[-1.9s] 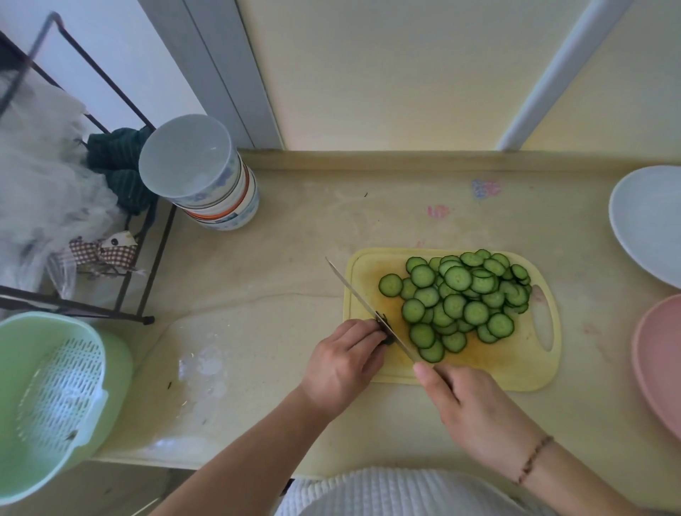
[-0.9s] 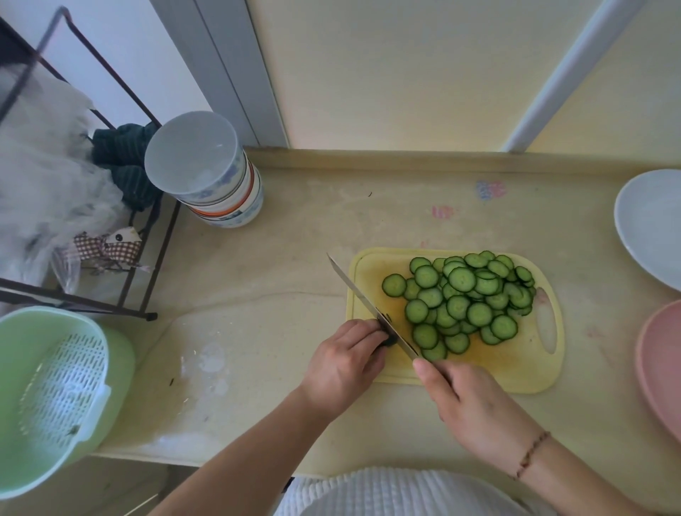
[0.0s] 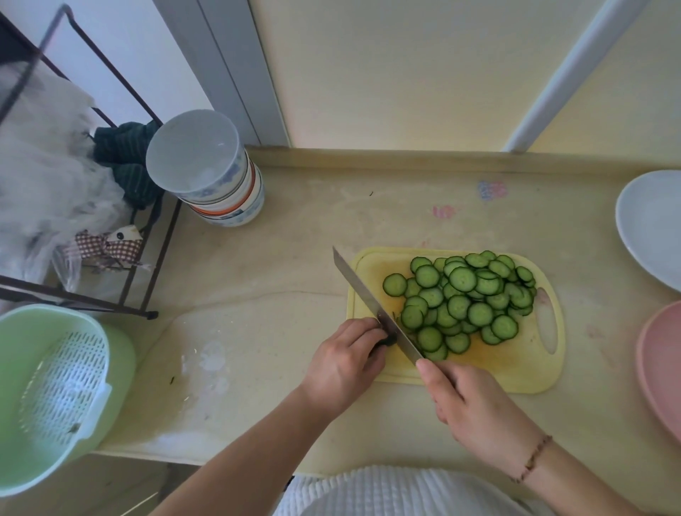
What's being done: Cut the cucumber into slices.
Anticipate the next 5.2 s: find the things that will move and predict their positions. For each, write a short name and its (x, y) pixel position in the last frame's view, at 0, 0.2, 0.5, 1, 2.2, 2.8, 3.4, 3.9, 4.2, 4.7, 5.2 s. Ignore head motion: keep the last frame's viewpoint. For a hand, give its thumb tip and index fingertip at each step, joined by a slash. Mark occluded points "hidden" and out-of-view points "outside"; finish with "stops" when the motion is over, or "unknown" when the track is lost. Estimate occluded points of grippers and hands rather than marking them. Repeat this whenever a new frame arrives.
cleaver with brown handle: (385, 317) (381, 318) (374, 303) (381, 320) (374, 317) (375, 318) (376, 306) (385, 322) (379, 319) (386, 317) (372, 312)
cucumber end piece: (387, 339) (387, 339) (388, 336) (383, 342) (380, 343) (376, 347) stops
right hand: (421, 365)/(441, 402) (412, 363)/(431, 403) (404, 337)/(421, 376) (414, 365)/(433, 401) (398, 355)/(414, 391) (406, 362)/(428, 401) (402, 342)/(420, 382) (415, 368)/(432, 407) (403, 361)/(416, 396) (417, 360)/(436, 399) (396, 347)/(408, 383)

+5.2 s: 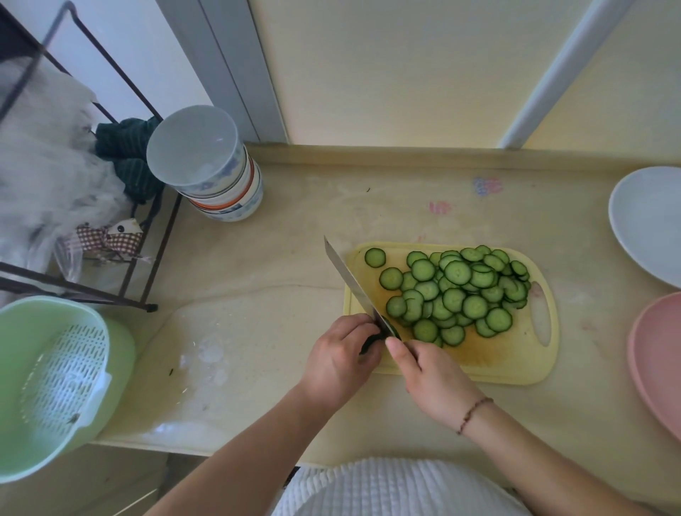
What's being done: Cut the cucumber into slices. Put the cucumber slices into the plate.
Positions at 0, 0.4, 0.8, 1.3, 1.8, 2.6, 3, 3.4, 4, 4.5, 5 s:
cleaver with brown handle: (368, 303) (378, 307) (371, 310) (382, 300) (403, 307) (405, 310) (414, 308) (501, 345) (606, 335) (584, 312) (551, 302)
cucumber end piece: (372, 339) (370, 340) (370, 339) (371, 343) (326, 318) stops
pile of cucumber slices: (459, 294) (459, 294) (459, 294) (459, 294) (459, 294) (459, 294) (459, 294) (459, 294) (459, 294) (478, 290) (480, 294)
left hand: (377, 336)/(377, 332) (373, 346)/(374, 333) (374, 341)/(373, 332) (369, 351)/(374, 337) (328, 323)/(326, 303) (494, 362)/(489, 326) (482, 348)/(489, 321) (443, 322)/(443, 296) (437, 299)/(439, 266) (515, 290)/(494, 253) (514, 296)/(501, 254)
right hand: (391, 336)/(403, 373) (403, 343)/(425, 383) (403, 349)/(420, 388) (410, 328)/(423, 368) (432, 354)/(453, 385) (477, 363)/(484, 355) (484, 373)/(494, 354) (528, 390)/(534, 373) (655, 411)/(649, 416) (599, 361)/(590, 384) (572, 344)/(568, 379)

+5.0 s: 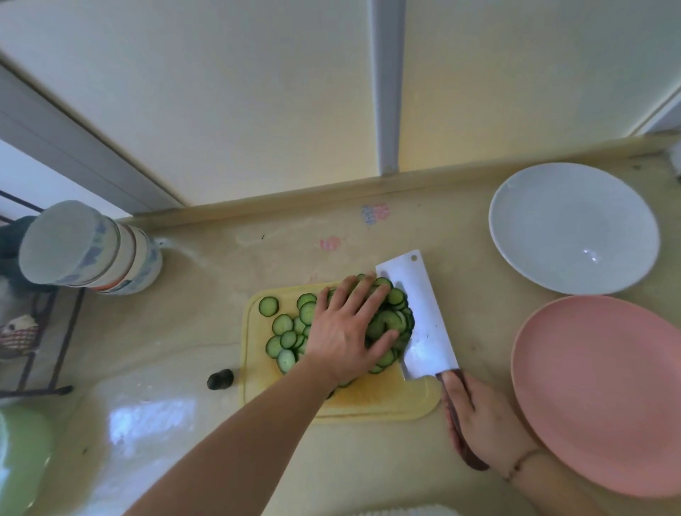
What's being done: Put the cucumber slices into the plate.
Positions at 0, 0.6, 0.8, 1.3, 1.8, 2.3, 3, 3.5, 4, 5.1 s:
cleaver with brown handle: (428, 330) (420, 379) (426, 385) (412, 393) (418, 394) (645, 438) outside outside outside (501, 385)
pile of cucumber slices: (381, 323) (390, 335) (396, 337) (393, 336) (392, 339) (601, 363) (576, 354) (552, 347) (553, 347) (588, 378)
left hand: (393, 328)/(381, 285) (408, 352)/(399, 307) (415, 357)/(405, 310) (402, 355)/(398, 307) (405, 360)/(397, 314) (626, 398)/(624, 339) outside (651, 394)/(654, 362) (655, 413)/(641, 378) unknown
right hand: (447, 372)/(446, 410) (436, 394)/(440, 433) (444, 403)/(449, 444) (430, 409)/(429, 452) (434, 411)/(438, 453) (672, 474)/outside outside outside outside unknown

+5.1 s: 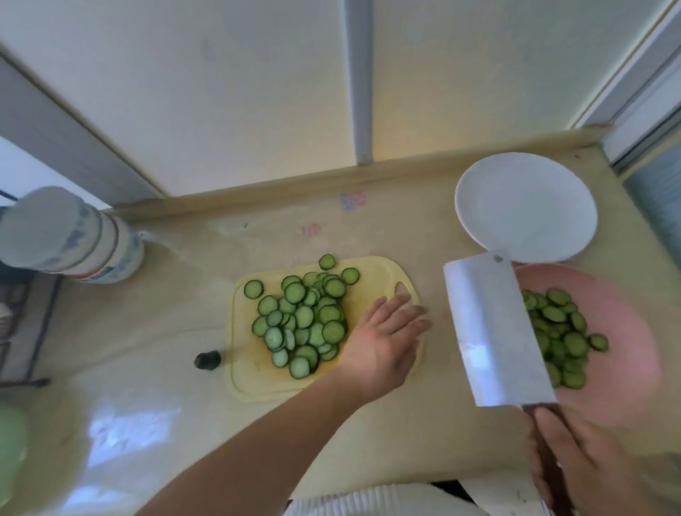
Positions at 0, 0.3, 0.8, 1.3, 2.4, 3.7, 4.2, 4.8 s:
cleaver with brown handle: (470, 341) (420, 337) (379, 318) (360, 333) (421, 342) (638, 374) outside (440, 322)
pile of cucumber slices: (555, 335) (555, 335) (555, 335) (555, 335) (555, 335) (520, 322) (511, 313) (539, 335)

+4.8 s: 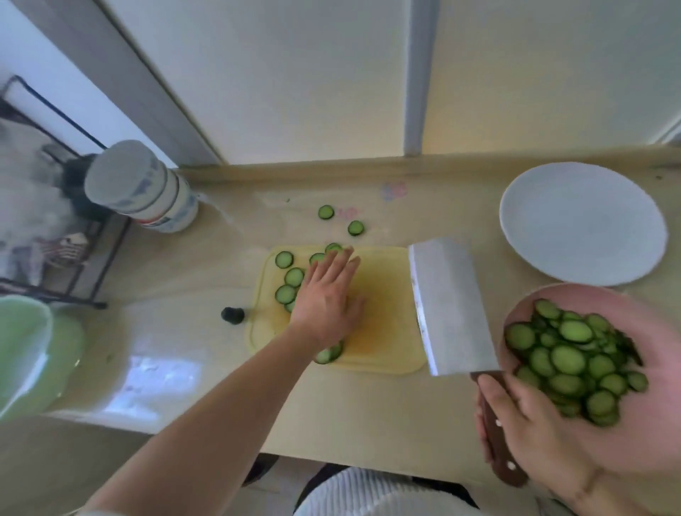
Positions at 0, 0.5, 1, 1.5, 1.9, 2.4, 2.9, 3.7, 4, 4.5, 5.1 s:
cleaver with brown handle: (455, 321) (393, 336) (354, 322) (348, 321) (371, 324) (502, 348) (643, 406) outside outside (636, 396) (519, 314)
pile of cucumber slices: (571, 359) (571, 359) (571, 359) (571, 359) (571, 359) (571, 359) (571, 383) (539, 337) (538, 329) (544, 341) (552, 358)
left hand: (363, 292)/(355, 260) (336, 287)/(340, 263) (344, 313)/(336, 268) (346, 310)/(335, 264) (369, 311)/(358, 263) (505, 335)/(493, 270) (661, 402)/(639, 321) (645, 425)/(664, 370) (634, 397)/(648, 358) unknown
right hand: (482, 381)/(481, 408) (405, 390)/(403, 415) (356, 367)/(357, 396) (346, 363)/(351, 387) (372, 368)/(377, 396) (496, 400)/(495, 436) (642, 472)/(643, 511) outside outside unknown

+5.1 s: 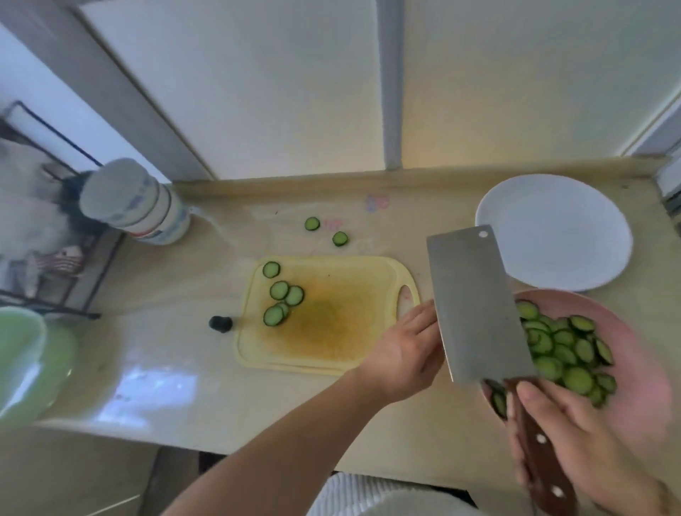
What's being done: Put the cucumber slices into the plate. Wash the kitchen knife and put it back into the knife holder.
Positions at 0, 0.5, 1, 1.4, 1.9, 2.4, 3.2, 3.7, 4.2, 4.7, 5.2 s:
cleaver with brown handle: (481, 317) (338, 308) (305, 306) (296, 312) (401, 323) (620, 403) (666, 362) (597, 280) (555, 250) (549, 250) (522, 237)
left hand: (444, 335)/(455, 317) (292, 284)/(296, 263) (287, 279)/(289, 264) (296, 286)/(296, 269) (399, 291)/(406, 270) (588, 339)/(603, 327) (557, 265)/(557, 250) (510, 229)/(509, 223) (484, 221)/(479, 220) (472, 219)/(464, 218) (296, 288)/(290, 281)
right hand: (515, 391)/(516, 426) (364, 358)/(360, 375) (315, 350)/(321, 375) (302, 356)/(310, 380) (402, 375)/(391, 389) (604, 476)/(593, 491) outside (647, 332)/(658, 319) (606, 273)/(607, 259) (605, 274)/(613, 261) (384, 251)/(380, 236)

